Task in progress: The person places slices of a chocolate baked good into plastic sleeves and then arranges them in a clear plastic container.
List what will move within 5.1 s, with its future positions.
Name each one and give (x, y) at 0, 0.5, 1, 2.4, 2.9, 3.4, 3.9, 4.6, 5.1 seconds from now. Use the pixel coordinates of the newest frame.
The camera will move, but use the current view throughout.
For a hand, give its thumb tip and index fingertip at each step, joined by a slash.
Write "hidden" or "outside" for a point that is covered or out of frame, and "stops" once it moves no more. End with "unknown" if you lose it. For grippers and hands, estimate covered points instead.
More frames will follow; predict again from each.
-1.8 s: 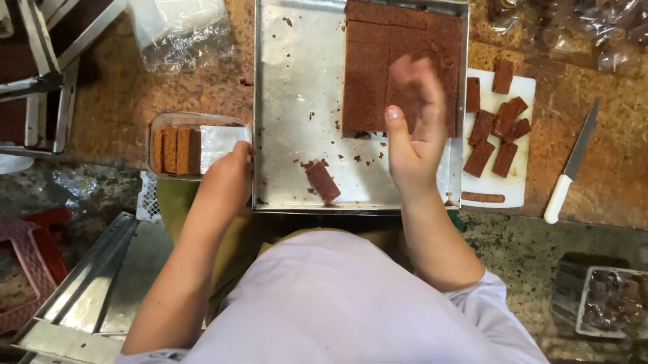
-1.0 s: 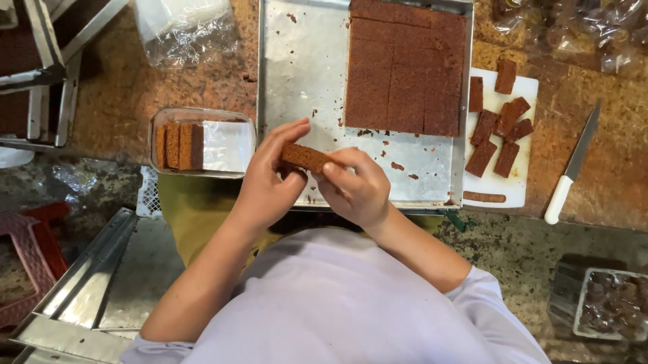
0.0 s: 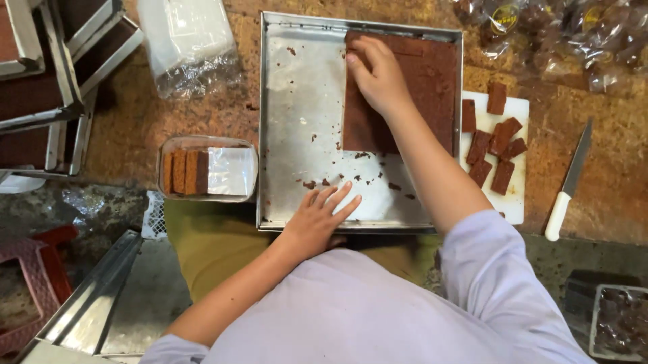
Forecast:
chocolate cake slice: hidden hidden (340, 123) (305, 162) hidden hidden hidden hidden hidden
chocolate cake slice: hidden hidden (341, 143) hidden (345, 144) (333, 135) (310, 190) hidden hidden
chocolate cake slice: hidden hidden (354, 200) hidden (353, 213) stops
clear plastic sleeve: hidden hidden hidden hidden (236, 169) (266, 165) (278, 140) hidden hidden
left hand: (342, 239)/(359, 200) (331, 218)/(359, 201) (275, 180)/(284, 170) (335, 220)/(350, 197) (255, 182)/(246, 179) (253, 183)/(269, 161) (301, 191)/(310, 159) (247, 181)/(250, 174) (251, 178)/(259, 161)
right hand: (351, 57)/(351, 43) (355, 60)/(361, 58) (336, 136)/(352, 109) (323, 161)/(327, 140) (346, 142)/(359, 119) (335, 142)/(369, 111) (321, 189)/(301, 180) (372, 133)/(377, 100) (358, 169)/(361, 150)

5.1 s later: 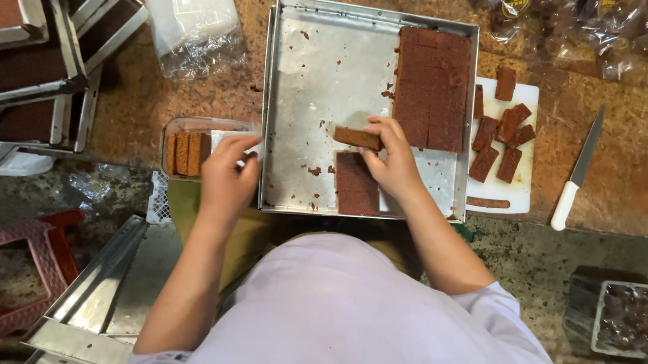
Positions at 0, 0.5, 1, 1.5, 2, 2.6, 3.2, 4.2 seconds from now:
chocolate cake slice: (357, 139) (337, 140) (318, 146) (370, 206) hidden hidden hidden hidden
chocolate cake slice: (355, 164) (355, 164) (355, 164) (355, 164) (353, 162) (325, 155) (328, 126) hidden
chocolate cake slice: (357, 185) (357, 185) (357, 185) (357, 185) (357, 185) (357, 185) hidden (364, 157)
clear plastic sleeve: (243, 148) (323, 140) (320, 145) (372, 207) hidden hidden hidden hidden
clear plastic sleeve: hidden hidden hidden hidden (235, 148) (313, 165) (335, 127) hidden
left hand: (253, 157)/(261, 139) (307, 160)/(324, 132) (331, 174)/(350, 138) (353, 205)/(371, 190) (252, 159)/(250, 161) (304, 177)/(319, 142) (349, 192)/(374, 172) (249, 164)/(257, 144)
right hand: (361, 151)/(365, 131) (335, 154)/(326, 145) (352, 158)/(352, 141) (364, 191)/(347, 181) (350, 180)/(363, 149) (341, 170)/(359, 159) (356, 140)/(369, 132) (369, 173)/(375, 150)

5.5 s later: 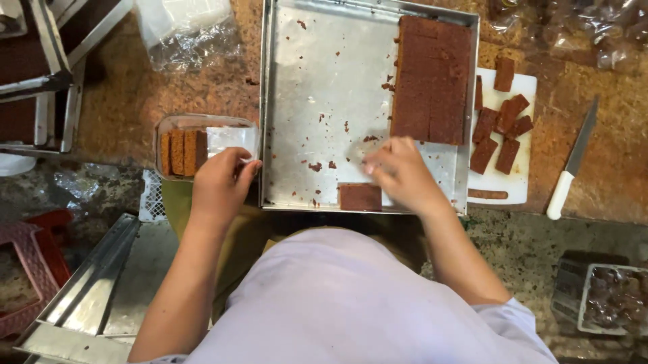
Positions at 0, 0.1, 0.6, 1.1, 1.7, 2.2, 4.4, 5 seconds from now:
chocolate cake slice: (359, 197) (356, 196) (351, 170) (328, 163) (313, 143) (307, 151) hidden hidden
clear plastic sleeve: (232, 145) (234, 145) (281, 162) (311, 157) (314, 133) (318, 153) hidden hidden
left hand: (255, 162)/(248, 157) (243, 158)/(246, 155) (271, 176)/(287, 154) (304, 170)/(309, 133) (327, 181)/(335, 162) (345, 194)/(360, 168) unknown
right hand: (369, 173)/(366, 166) (361, 194)/(366, 185) (351, 176)/(345, 149) (325, 170)/(323, 173) (328, 176)/(335, 175) (334, 159)/(340, 132) (399, 144)/(385, 144) (432, 44)/(446, 30)

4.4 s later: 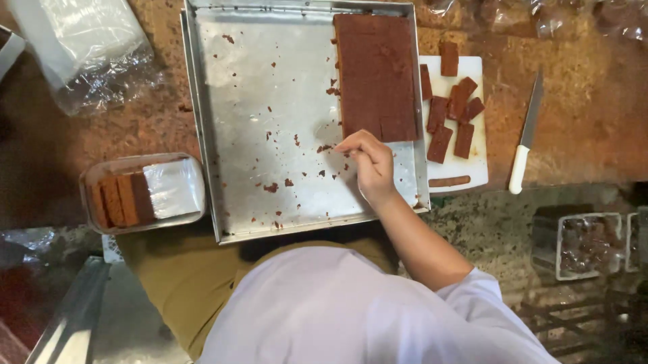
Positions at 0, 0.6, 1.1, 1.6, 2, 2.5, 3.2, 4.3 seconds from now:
cut chocolate cake slab: (376, 78) (368, 76) (367, 86) (361, 88) (317, 193) (301, 226) stops
chocolate cake slice: hidden hidden hidden hidden hidden (291, 129) (293, 153) hidden
right hand: (351, 150)/(336, 153) (371, 37)/(384, 21) (347, 34)/(372, 25) (335, 57)/(349, 35) (266, 168)/(266, 123) (303, 141)/(304, 125) (286, 163)/(283, 142) (287, 125)/(275, 90)

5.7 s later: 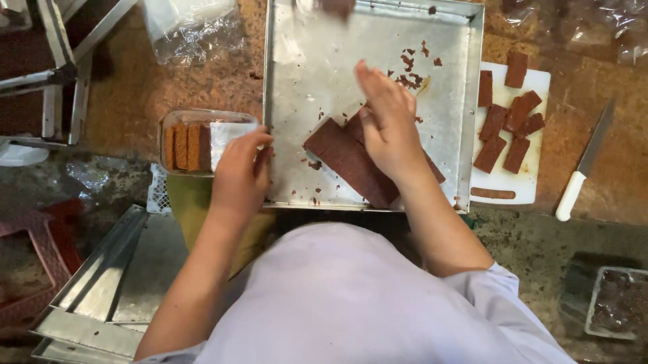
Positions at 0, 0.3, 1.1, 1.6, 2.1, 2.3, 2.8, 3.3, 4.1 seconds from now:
chocolate cake slice: (323, 135) (323, 135) (323, 135) (323, 135) (325, 115) (316, 136) (318, 126) (374, 49) (372, 62)
chocolate cake slice: hidden (336, 152) (336, 152) (336, 152) (336, 152) (336, 152) (336, 152) (336, 152) (321, 138)
clear plastic sleeve: (234, 140) (239, 139) (311, 140) hidden hidden hidden hidden hidden hidden
clear plastic sleeve: hidden hidden hidden (235, 138) (264, 144) (301, 134) (308, 123) (371, 56) (364, 72)
clear plastic sleeve: hidden hidden hidden hidden hidden hidden hidden (236, 139) (305, 147)
left hand: (267, 153)/(270, 142) (261, 154)/(258, 156) (316, 159)/(328, 134) (256, 163)/(259, 156) (268, 155)/(278, 137) (296, 146)/(303, 111) (324, 170)/(332, 141) (260, 157)/(257, 155) (309, 160)/(318, 126)
right hand: (365, 114)/(362, 67) (360, 130)/(379, 109) (325, 158)/(326, 137) (338, 116)/(327, 77) (332, 122)/(353, 97) (317, 156)/(324, 142) (327, 140)/(329, 138) (384, 80)/(368, 62) (329, 154)/(343, 136)

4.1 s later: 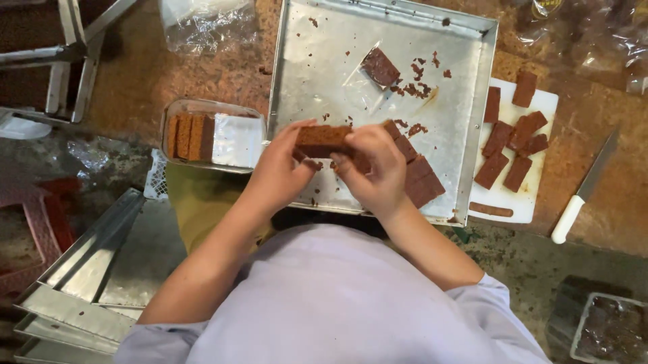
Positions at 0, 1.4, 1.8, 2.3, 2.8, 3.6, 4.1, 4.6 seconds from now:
chocolate cake slice: (381, 68) (398, 84) hidden hidden hidden hidden hidden hidden
chocolate cake slice: (389, 130) (389, 130) (389, 130) (390, 118) (315, 146) (366, 141) (352, 122) (351, 130)
clear plastic sleeve: (372, 77) (396, 84) hidden hidden hidden hidden hidden hidden
clear plastic sleeve: hidden (238, 134) (241, 129) (278, 133) (313, 144) (303, 138) hidden hidden
left hand: (310, 160)/(322, 127) (250, 153)/(255, 145) (270, 145)/(273, 141) (289, 165)/(294, 154) (303, 151)/(318, 121) (319, 162)/(319, 147) (341, 149)/(335, 140) (338, 149)/(335, 141)
right hand: (330, 156)/(346, 139) (409, 82)/(410, 93) (478, 89)/(505, 49) (390, 136)/(400, 120) (320, 168)/(319, 156) (373, 154)/(380, 131) (369, 118)/(365, 111) (369, 125)/(363, 116)

